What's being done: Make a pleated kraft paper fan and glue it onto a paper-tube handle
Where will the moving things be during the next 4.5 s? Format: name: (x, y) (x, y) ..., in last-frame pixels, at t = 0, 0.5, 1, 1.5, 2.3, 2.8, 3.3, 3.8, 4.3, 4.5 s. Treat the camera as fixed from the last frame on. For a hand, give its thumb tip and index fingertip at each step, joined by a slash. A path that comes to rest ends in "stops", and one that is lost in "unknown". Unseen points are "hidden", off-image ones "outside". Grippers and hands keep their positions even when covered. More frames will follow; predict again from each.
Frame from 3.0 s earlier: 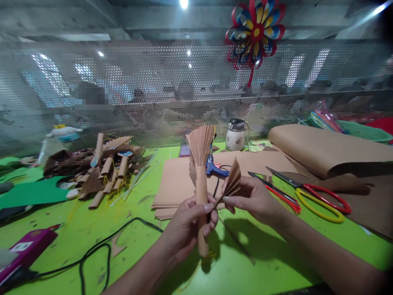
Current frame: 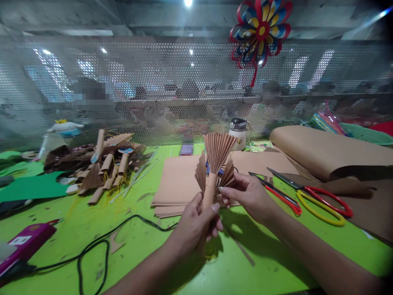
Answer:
paper-tube handle with pleated fan top: (211, 187) (209, 187) (207, 187) (206, 187) (202, 186) (201, 185) (200, 185) (200, 184) (199, 182) (203, 180)
small pleated kraft paper fan: (227, 175) (227, 175) (227, 176) (223, 176) (218, 177) (214, 176) (214, 176) (214, 175) (212, 171) (217, 169)
left hand: (222, 204)/(220, 202) (222, 205)/(218, 197) (222, 203)/(218, 198) (218, 198)/(217, 202) (211, 196)/(212, 206) (209, 195)/(210, 200) (209, 195)/(211, 202) (210, 195)/(209, 201) (204, 207)/(207, 202) (202, 204)/(210, 202)
right hand: (222, 192)/(220, 188) (221, 192)/(220, 189) (220, 192)/(220, 190) (219, 194)/(217, 190) (219, 201)/(221, 205) (221, 199)/(225, 207) (219, 200)/(224, 208) (219, 201)/(223, 208) (219, 197)/(224, 206) (221, 194)/(223, 202)

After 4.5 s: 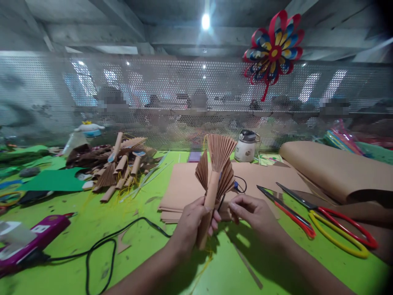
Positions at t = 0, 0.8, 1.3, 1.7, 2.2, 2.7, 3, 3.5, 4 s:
paper-tube handle with pleated fan top: (212, 188) (211, 183) (202, 179) (199, 176) (200, 178) (199, 178) (202, 179) (205, 177) (188, 176)
small pleated kraft paper fan: (227, 179) (219, 171) hidden hidden hidden hidden hidden hidden (197, 165)
blue hot glue gun: (235, 184) (235, 184) (222, 177) (217, 174) (221, 171) (252, 178) (243, 192) (243, 190) (244, 183)
left hand: (211, 212)/(219, 211) (206, 198)/(214, 201) (203, 193)/(204, 194) (200, 192)/(203, 194) (196, 192)/(205, 193) (197, 192)/(203, 195) (202, 193)/(203, 199) (205, 194)/(207, 199) (193, 186)/(195, 188)
right hand: (231, 204)/(232, 213) (232, 201)/(233, 209) (232, 180)/(230, 184) (221, 183)/(221, 177) (225, 179)/(224, 172) (263, 188)/(245, 192) (248, 203)/(237, 214) (248, 199)/(236, 211) (238, 190)/(238, 192)

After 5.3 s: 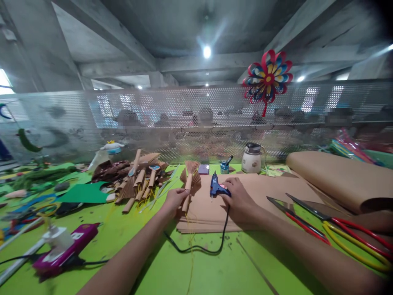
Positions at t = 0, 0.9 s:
left hand: (192, 191)/(190, 194) (186, 181)/(184, 178)
right hand: (224, 197)/(221, 192) (265, 207)/(259, 205)

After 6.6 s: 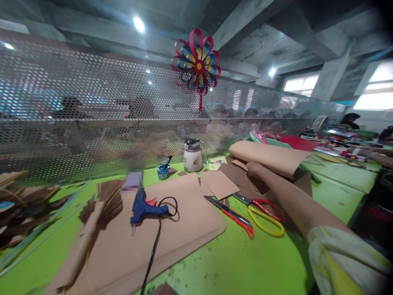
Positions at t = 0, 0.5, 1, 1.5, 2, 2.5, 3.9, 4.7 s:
kraft paper strip: (240, 165) (240, 150) (234, 163) (171, 259) (160, 265) (153, 262) (148, 253) (143, 247)
right hand: (243, 164)/(244, 161) (243, 145)/(245, 143) (240, 150)/(239, 154) (176, 218)/(178, 225) (173, 279)/(175, 271) (179, 294)/outside (169, 288)/outside (168, 291)/outside

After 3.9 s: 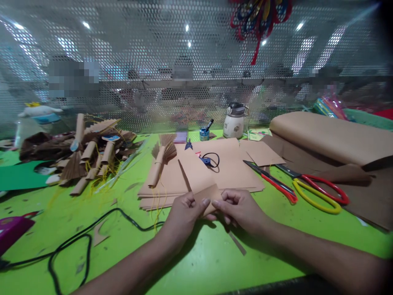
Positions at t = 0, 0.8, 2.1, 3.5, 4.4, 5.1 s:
kraft paper strip: (199, 178) (195, 174) (203, 179) (206, 177) (207, 175) (212, 178)
left hand: (216, 200)/(216, 206) (209, 197)/(214, 200) (216, 203)/(216, 217) (216, 205)/(218, 211) (204, 192)/(195, 180) (209, 204)/(211, 204)
right hand: (215, 202)/(221, 211) (214, 202)/(219, 210) (214, 203)/(219, 212) (215, 207)/(212, 209) (215, 208)/(213, 209) (227, 181)/(219, 194)

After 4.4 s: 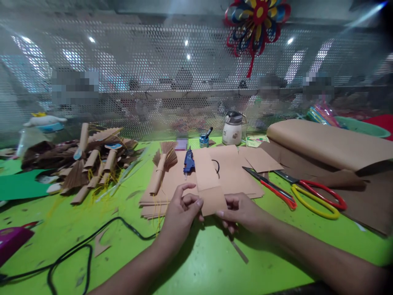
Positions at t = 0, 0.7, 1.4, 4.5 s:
kraft paper strip: (208, 182) (213, 184) (227, 184) (216, 190)
large scissors with red and yellow handles: (299, 185) (299, 185) (299, 185) (253, 238)
left hand: (206, 199)/(196, 187) (211, 210)/(212, 211) (218, 208)/(216, 199) (207, 204)/(205, 194)
right hand: (217, 214)/(215, 216) (228, 187)/(221, 200) (235, 181)/(231, 195) (253, 243)/(253, 249)

